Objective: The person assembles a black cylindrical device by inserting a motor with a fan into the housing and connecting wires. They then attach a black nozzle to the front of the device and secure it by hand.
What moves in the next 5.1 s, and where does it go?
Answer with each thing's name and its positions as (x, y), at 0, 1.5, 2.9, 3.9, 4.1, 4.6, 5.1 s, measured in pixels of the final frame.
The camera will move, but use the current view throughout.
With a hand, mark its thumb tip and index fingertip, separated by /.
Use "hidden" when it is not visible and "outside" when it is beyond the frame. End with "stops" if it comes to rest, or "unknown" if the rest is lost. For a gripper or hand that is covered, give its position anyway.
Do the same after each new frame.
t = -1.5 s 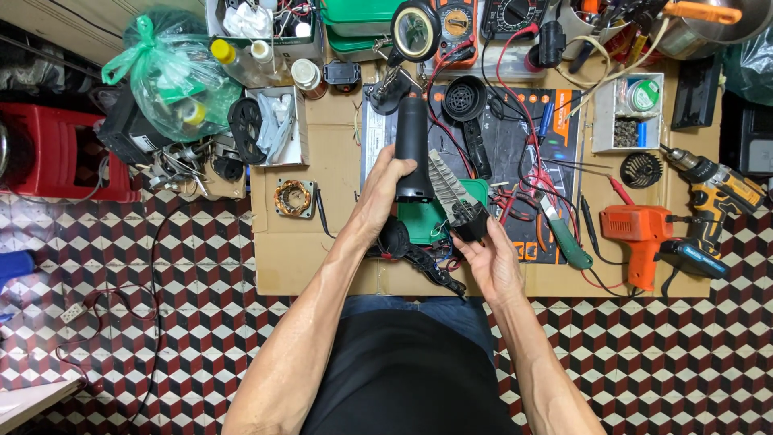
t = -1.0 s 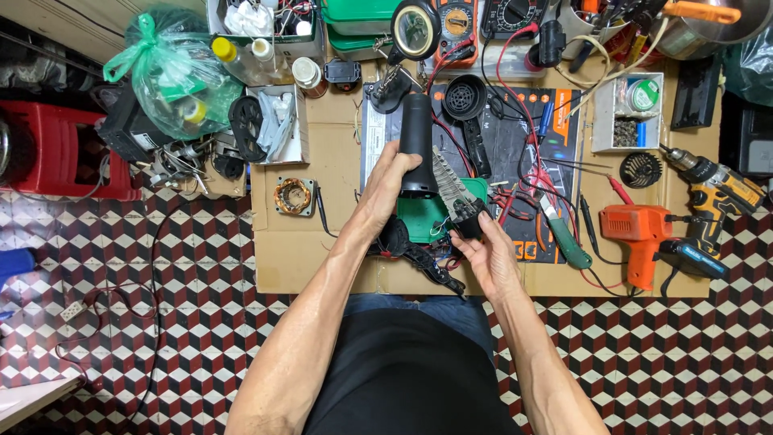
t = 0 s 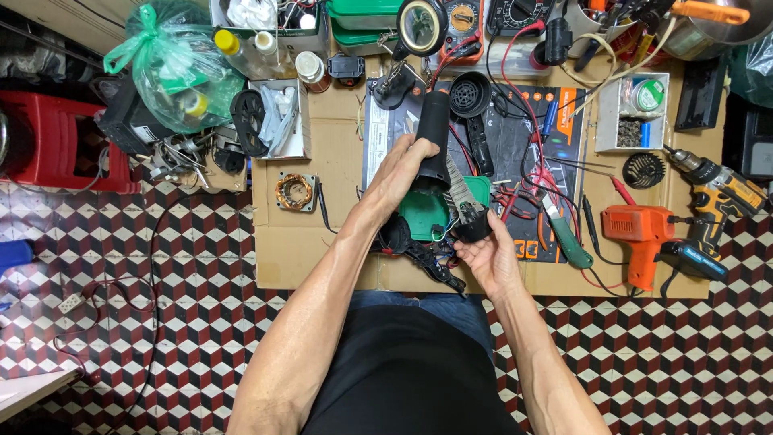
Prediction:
black cylindrical hair dryer barrel: (432, 138) (376, 147) (426, 183) stops
heating element and fan motor assembly: (461, 199) (438, 195) hidden hidden hidden hidden hidden
left hand: (431, 147)/(430, 147) (372, 155)/(385, 146) (431, 188)/(427, 174) (441, 185)/(432, 173) (440, 186)/(431, 172) (438, 185)/(430, 173) (445, 183)/(428, 181)
right hand: (493, 213)/(469, 219) (469, 221)/(466, 213) (464, 219)/(465, 210) (463, 219)/(464, 208) (462, 219)/(463, 207) (460, 219)/(458, 207) (471, 212)/(452, 216)

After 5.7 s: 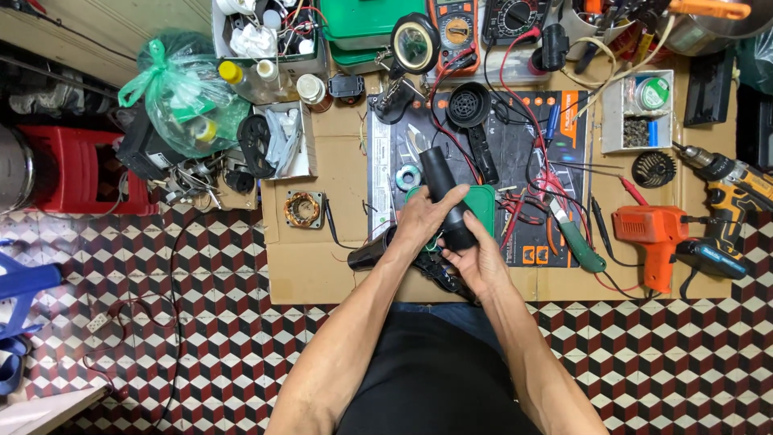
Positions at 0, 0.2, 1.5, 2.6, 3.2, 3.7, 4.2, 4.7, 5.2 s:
black cylindrical hair dryer barrel: (443, 191) (453, 194) (462, 190) (416, 196) (406, 197) (401, 199) (401, 198) (405, 195) (416, 199)
left hand: (462, 190)/(447, 197) (439, 200)/(437, 199) (445, 229)/(440, 229) (436, 193)/(427, 200) (420, 198)/(420, 198) (418, 196)/(418, 198) (420, 199)/(418, 200) (424, 198)/(425, 194) (424, 207)/(423, 196)
right hand: (468, 216)/(456, 214) (477, 215)/(463, 215) (488, 211)/(466, 214) (449, 220)/(443, 211) (429, 241)/(440, 212) (422, 244)/(437, 210) (419, 245)/(435, 210) (419, 244)/(448, 206) (432, 242)/(467, 204)

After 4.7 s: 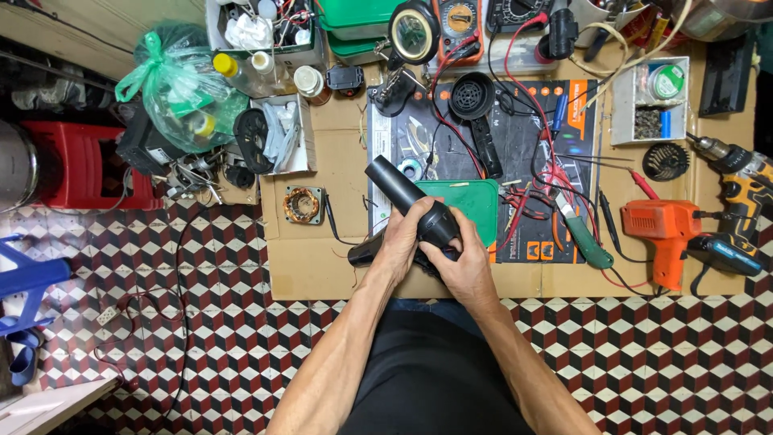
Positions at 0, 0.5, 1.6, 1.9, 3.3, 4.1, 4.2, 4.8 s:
black cylindrical hair dryer barrel: (408, 196) (420, 200) (415, 206) (412, 207) (438, 199) stops
left hand: (428, 199)/(430, 194) (428, 208)/(428, 196) (435, 207)/(437, 207) stops
right hand: (423, 246)/(453, 207) (435, 245)/(473, 205) (428, 256)/(461, 219) (429, 255)/(461, 215) (464, 237)/(460, 234) (456, 235)/(457, 231) (456, 235)/(460, 232) (458, 232)/(454, 229)

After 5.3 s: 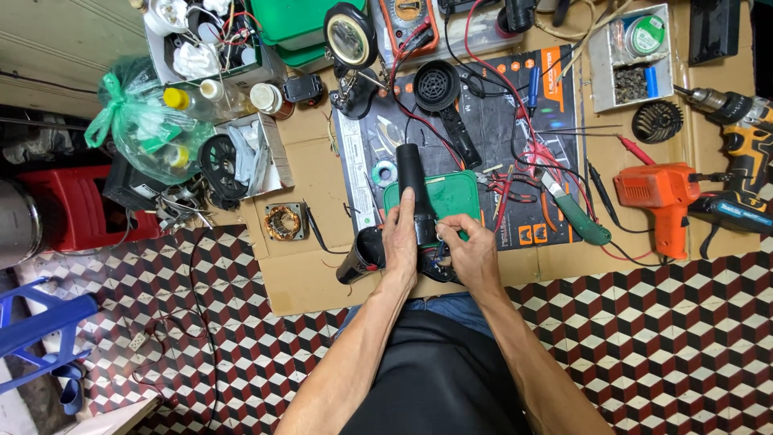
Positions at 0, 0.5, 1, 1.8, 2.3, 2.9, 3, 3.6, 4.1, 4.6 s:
left hand: (405, 192)/(419, 207) (405, 192)/(415, 204) (412, 196)/(413, 201) (402, 199)/(417, 210) (401, 202)/(415, 210) (399, 203)/(414, 210) stops

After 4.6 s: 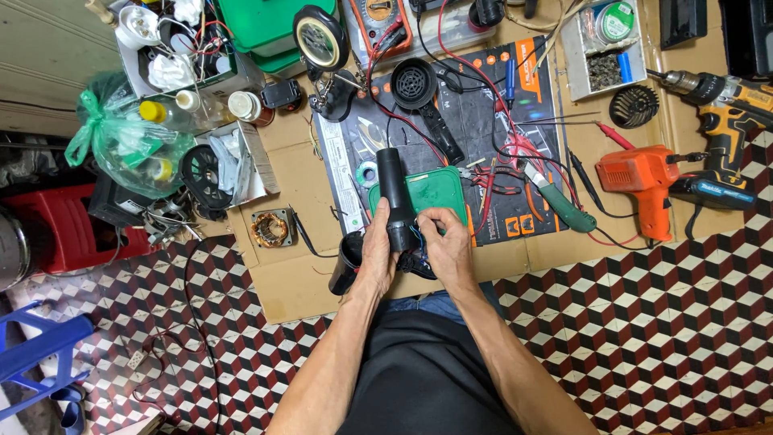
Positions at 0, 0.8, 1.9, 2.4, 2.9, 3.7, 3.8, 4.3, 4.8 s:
right hand: (423, 219)/(422, 217) (424, 235)/(426, 230) (422, 238)/(418, 228) (414, 235)/(413, 230) (417, 232)/(415, 231) (422, 228)/(426, 227) (420, 228)/(424, 225) (420, 231)/(418, 231) (418, 228)/(424, 227)

